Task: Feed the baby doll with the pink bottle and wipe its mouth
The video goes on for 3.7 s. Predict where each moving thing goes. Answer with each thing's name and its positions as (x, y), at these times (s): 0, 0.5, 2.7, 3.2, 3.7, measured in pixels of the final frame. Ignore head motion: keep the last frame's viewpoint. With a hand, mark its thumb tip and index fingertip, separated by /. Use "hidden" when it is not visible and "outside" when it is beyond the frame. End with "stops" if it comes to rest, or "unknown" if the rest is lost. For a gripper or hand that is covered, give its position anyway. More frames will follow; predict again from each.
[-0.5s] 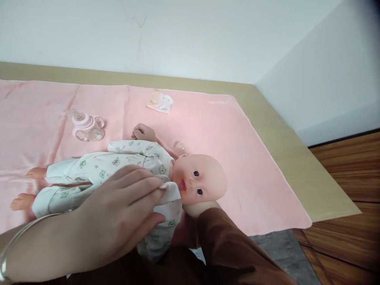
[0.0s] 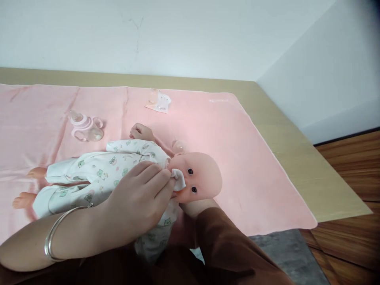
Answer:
folded white tissue: (178, 180) (184, 180) hidden (75, 145) (75, 145)
baby doll in patterned onesie: (135, 174) (137, 173) hidden (132, 190) (131, 206)
left hand: (170, 190)/(174, 185) (173, 185)/(176, 184) (76, 132)/(85, 131) (160, 158)/(168, 162) (162, 172)/(160, 178)

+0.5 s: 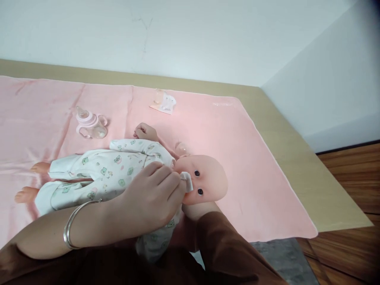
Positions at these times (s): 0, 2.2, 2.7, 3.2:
folded white tissue: (186, 182) hidden (76, 141) (76, 141)
baby doll in patterned onesie: (140, 173) hidden (135, 190) (132, 206)
left hand: (177, 187)/(181, 186) (82, 129)/(90, 128) (164, 159)/(172, 164) (167, 173)/(163, 179)

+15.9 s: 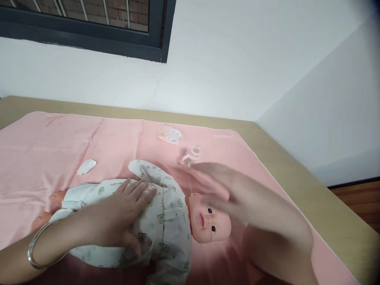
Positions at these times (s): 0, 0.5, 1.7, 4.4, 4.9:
left hand: (137, 245)/(156, 190) (110, 232)/(138, 207) (132, 206)/(134, 184) (138, 183)/(138, 170) (137, 183)/(138, 170)
right hand: (199, 197)/(186, 166) (192, 218)/(165, 196) (193, 202)/(176, 183) unknown

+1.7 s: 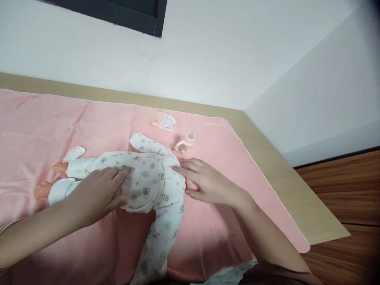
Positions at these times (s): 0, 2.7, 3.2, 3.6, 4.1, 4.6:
clear bottle cap: (191, 137) (191, 137) (191, 137) (192, 136) (208, 125) hidden
left hand: (127, 193)/(128, 172) (132, 170)/(132, 158) stops

